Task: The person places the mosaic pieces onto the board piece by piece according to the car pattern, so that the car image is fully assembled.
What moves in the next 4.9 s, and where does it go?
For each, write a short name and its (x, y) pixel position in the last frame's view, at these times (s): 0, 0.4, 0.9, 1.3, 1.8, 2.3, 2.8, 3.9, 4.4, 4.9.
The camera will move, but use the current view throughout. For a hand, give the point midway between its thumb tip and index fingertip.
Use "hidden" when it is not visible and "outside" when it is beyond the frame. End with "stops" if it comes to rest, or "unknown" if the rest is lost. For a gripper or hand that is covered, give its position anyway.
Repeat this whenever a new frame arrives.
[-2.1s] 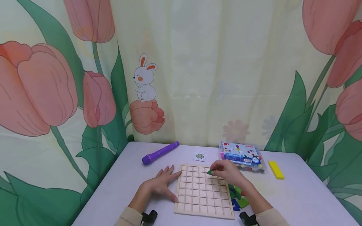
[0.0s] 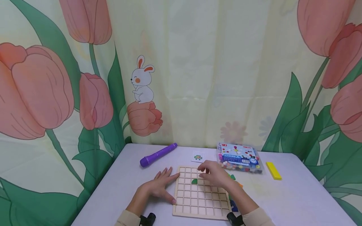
light green square tile: (227, 176) (227, 176) (227, 176) (227, 176) (227, 176) (227, 175) (227, 172) (209, 168) (203, 172) (201, 179)
right hand: (201, 175) (218, 170) (227, 170) (228, 175) (228, 176) (228, 176) (227, 171) (212, 169) (205, 173) (203, 180)

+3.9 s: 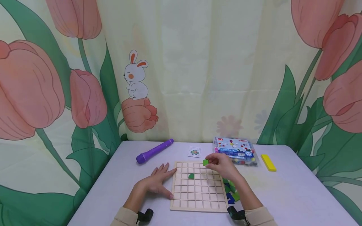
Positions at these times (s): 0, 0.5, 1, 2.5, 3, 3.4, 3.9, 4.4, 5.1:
light green square tile: (205, 163) (200, 167) (198, 174) stops
right hand: (208, 164) (202, 168) (199, 175) (200, 174) (210, 166) (218, 162) (225, 165) (230, 171) (231, 172)

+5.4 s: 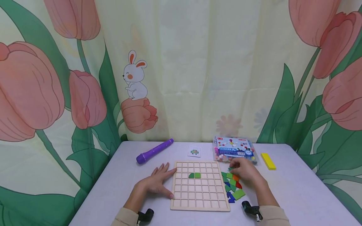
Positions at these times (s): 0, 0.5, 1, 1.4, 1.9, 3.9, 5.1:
dark green quarter-circle tile: (231, 169) (226, 165) (220, 164) (213, 164) (207, 169) (203, 175) (204, 176)
right hand: (232, 171) (228, 166) (221, 164) (213, 165) (207, 169) (204, 177) (218, 166)

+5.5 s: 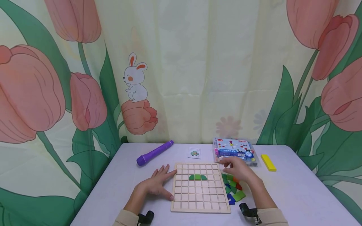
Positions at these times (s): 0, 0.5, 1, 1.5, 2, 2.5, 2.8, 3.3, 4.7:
dark green quarter-circle tile: (225, 176) (225, 176) (224, 176) (224, 175) (223, 173) (217, 165) (213, 164) (202, 170) (185, 183)
right hand: (223, 168) (225, 173) (225, 176) (225, 176) (224, 174) (221, 164) (216, 165) (205, 170) (187, 183)

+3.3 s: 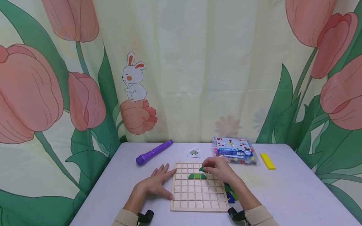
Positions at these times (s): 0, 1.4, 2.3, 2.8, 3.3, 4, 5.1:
dark green quarter-circle tile: (202, 169) (185, 183) stops
right hand: (205, 169) (186, 182) (186, 184) (186, 183) (196, 173) (214, 167) (228, 176)

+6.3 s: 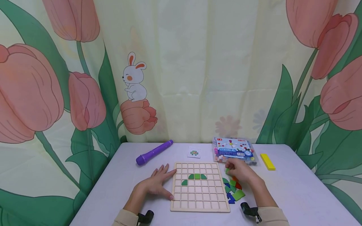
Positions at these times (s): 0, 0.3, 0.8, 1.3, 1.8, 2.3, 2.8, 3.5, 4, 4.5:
light green square tile: (228, 171) (223, 167) (216, 161) (207, 163) (197, 166) (192, 174) (191, 180) stops
right hand: (228, 172) (224, 167) (220, 162) (210, 165) (200, 168) (195, 176) (193, 183) (193, 185) (192, 185) (195, 177)

